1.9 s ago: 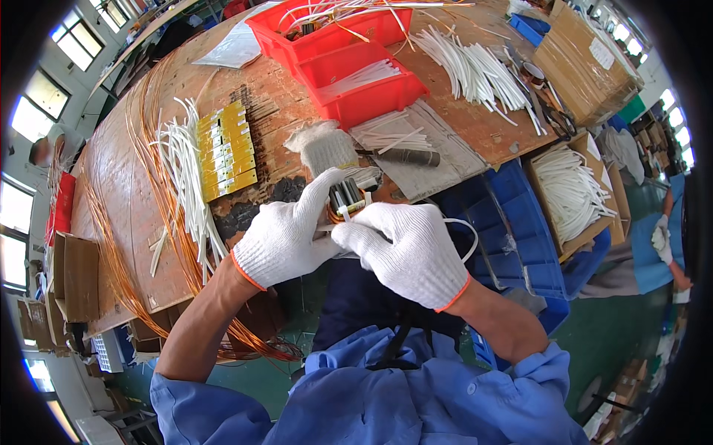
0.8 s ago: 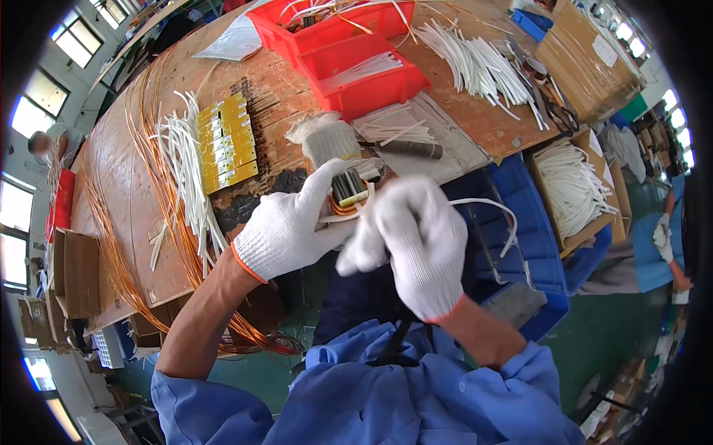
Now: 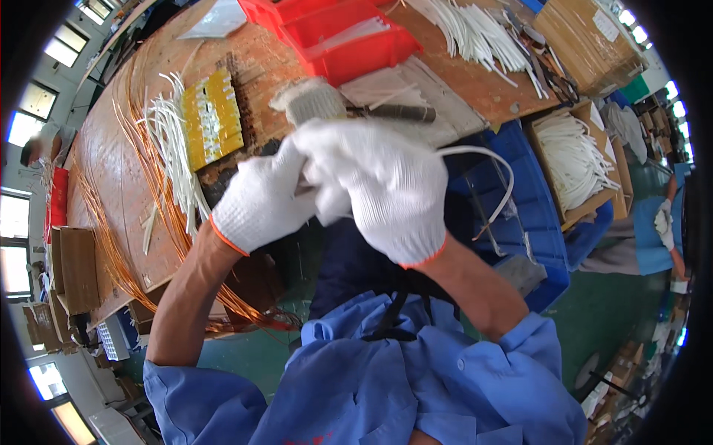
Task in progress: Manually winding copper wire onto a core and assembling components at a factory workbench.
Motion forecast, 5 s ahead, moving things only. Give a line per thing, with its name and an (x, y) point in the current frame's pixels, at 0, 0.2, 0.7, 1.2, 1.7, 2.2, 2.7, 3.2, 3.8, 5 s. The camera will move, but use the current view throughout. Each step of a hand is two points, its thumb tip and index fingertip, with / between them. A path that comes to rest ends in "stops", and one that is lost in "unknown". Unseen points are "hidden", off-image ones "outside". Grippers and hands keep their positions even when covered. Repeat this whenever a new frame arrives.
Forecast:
copper-wound transformer with white-sleeved leads: (306, 172) (313, 157) (328, 151) (322, 139) (291, 166) outside hidden hidden hidden hidden
left hand: (317, 193)/(313, 143) (323, 186)/(311, 132) (306, 194)/(303, 140) (346, 150)/(305, 148) (347, 164)/(313, 151) outside outside outside (636, 62)/(629, 45) (626, 45)/(621, 41)
right hand: (325, 165)/(311, 146) (339, 129)/(321, 147) (398, 177)/(400, 154) (385, 197)/(373, 216) (359, 262)/(384, 176) (544, 89)/(499, 113) (571, 188)/(552, 195) (612, 218)/(602, 216) (626, 242)/(617, 239) (626, 133)/(621, 133)

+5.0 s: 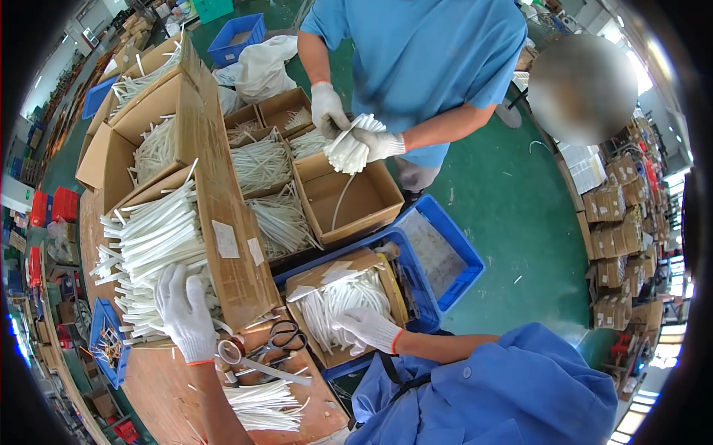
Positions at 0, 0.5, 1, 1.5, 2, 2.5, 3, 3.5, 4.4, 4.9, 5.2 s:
large cardboard box of off-white sleeves: (154, 139) (154, 139) (154, 139) (154, 139) (154, 139) (156, 148) (204, 121) (329, 147) (151, 162) (144, 162) (145, 161)
left hand: (191, 282)/(180, 270) (180, 284)/(169, 277) (180, 275)/(168, 269) (184, 278)/(170, 271) (200, 293)/(176, 281) (210, 297)/(177, 279) (213, 296)/(177, 278) (213, 289)/(177, 282) (214, 299)/(180, 286) (210, 301)/(178, 293) (203, 302)/(172, 291)
right hand: (337, 321)/(340, 334) (420, 318)/(420, 326) (474, 309)/(469, 314) (462, 307)/(457, 311) (372, 264)/(377, 273) (174, 144)/(191, 143) (266, 88)/(266, 90) (397, 133)/(388, 129) (185, 153)/(188, 154) (172, 162)/(188, 155) (341, 189)/(340, 168)

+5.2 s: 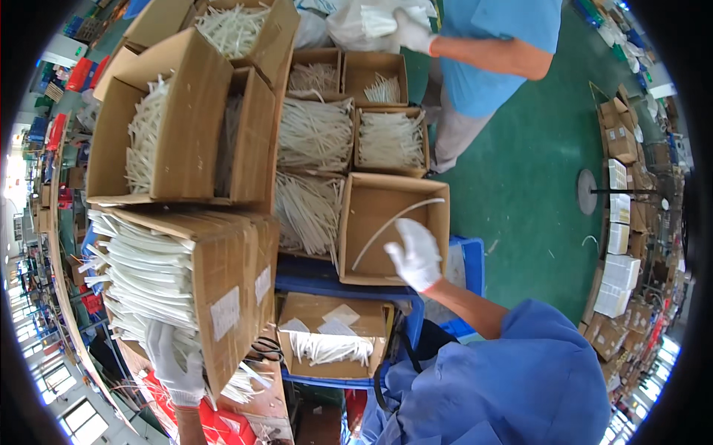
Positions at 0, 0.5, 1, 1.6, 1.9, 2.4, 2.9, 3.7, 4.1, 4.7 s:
near-empty cardboard box with one white sleeve: (393, 230) (393, 223) (440, 236) (468, 347) (390, 376) (332, 370) (335, 370) (334, 396) stops
small cardboard box of short white sleeves: hidden hidden (387, 224) (387, 224) (387, 224) (387, 224) (387, 224) (387, 224) (388, 224) (430, 227)
left hand: (194, 350)/(164, 322) (185, 345)/(157, 317) (213, 400)/(187, 393) (447, 345)/(442, 338) (389, 373)/(388, 370) (336, 363)/(320, 355) (340, 356)/(326, 352) (340, 368)/(329, 365) (340, 373)/(330, 371) (338, 379)/(329, 376)
right hand: (388, 247)/(400, 224) (432, 248)/(436, 247) (487, 275)/(487, 271) (507, 385)/(514, 372) (464, 401)/(471, 381) (404, 392)/(405, 363) (433, 249)/(435, 251) (425, 172)/(426, 179) (420, 222)/(430, 212) (465, 246)/(464, 244)

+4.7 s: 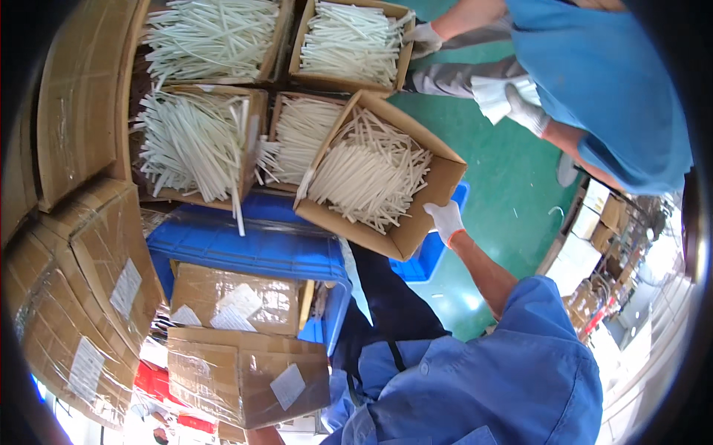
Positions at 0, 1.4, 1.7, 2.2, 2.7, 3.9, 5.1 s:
near-empty cardboard box with one white sleeve: (250, 376) (246, 345) (245, 353) (247, 360) (246, 339) (369, 255) (309, 219)
small cardboard box of short white sleeves: (379, 176) (430, 250) (383, 198) (322, 157) (313, 187) (313, 187) hidden
left hand: (251, 363)/(242, 356) (238, 399)/(238, 385) (252, 402)/(250, 389) (258, 418)/(251, 418) (266, 383)/(271, 373) (322, 384)/(312, 366) (216, 405)/(215, 402)
right hand: (424, 203)/(422, 198) (447, 276)/(447, 272) (425, 220)/(428, 216) (376, 175)/(378, 175) (370, 289)/(367, 290) (451, 274)/(450, 260) (296, 360)/(296, 351)

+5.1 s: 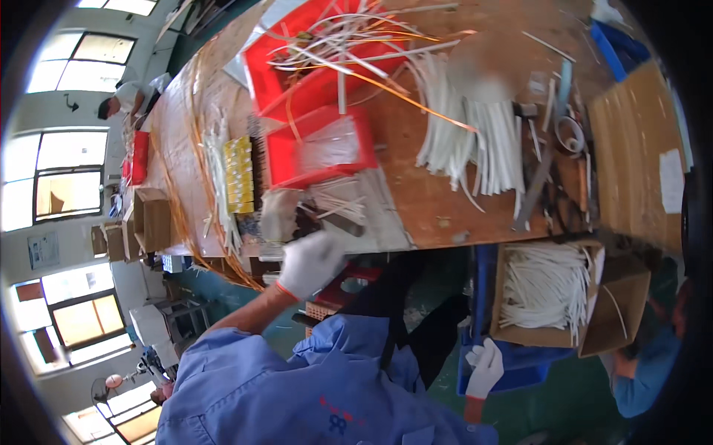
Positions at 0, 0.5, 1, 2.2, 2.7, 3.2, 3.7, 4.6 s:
yellow-taped transformer core: hidden hidden (227, 214) (262, 261) (261, 259) (263, 266) (257, 275) (257, 275)
metal vise handle: hidden hidden (299, 265) (308, 280) (279, 291) (314, 281) (306, 279) (306, 279)
left hand: (340, 252)/(338, 248) (245, 205)/(239, 184) (230, 205)/(231, 195) (269, 259)/(262, 240) (269, 258)/(262, 239) (274, 266)/(264, 243) (219, 233)/(210, 226) (166, 328)/(174, 336)
right hand: (494, 351)/(492, 344) (467, 309)/(465, 300) (327, 308)/(325, 303) (306, 279)/(309, 273) (291, 295)/(303, 274) (323, 278)/(330, 267) (351, 302)/(354, 289) (236, 363)/(224, 345)

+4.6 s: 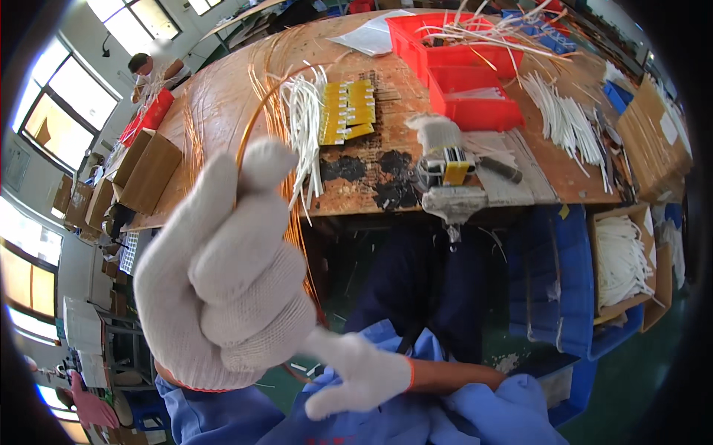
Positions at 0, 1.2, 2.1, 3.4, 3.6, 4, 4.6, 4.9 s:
long strand of copper wire: (254, 117) (411, 271) (492, 419) (452, 424) (453, 430) (549, 433) (514, 438) (525, 402)
left hand: (210, 146)/(275, 137) (333, 113)/(345, 120) (428, 280)/(435, 279) (502, 382)/(510, 381) (508, 382)/(516, 381) (525, 396)/(527, 392) (534, 404)/(543, 399) (507, 383)/(511, 377)
right hand: (318, 387)/(294, 334) (464, 353)/(458, 349) (490, 335)/(486, 325) (494, 377)/(490, 376) (492, 379)/(488, 376) (531, 428)/(533, 425) (526, 441)/(527, 431) (542, 439)/(540, 437)

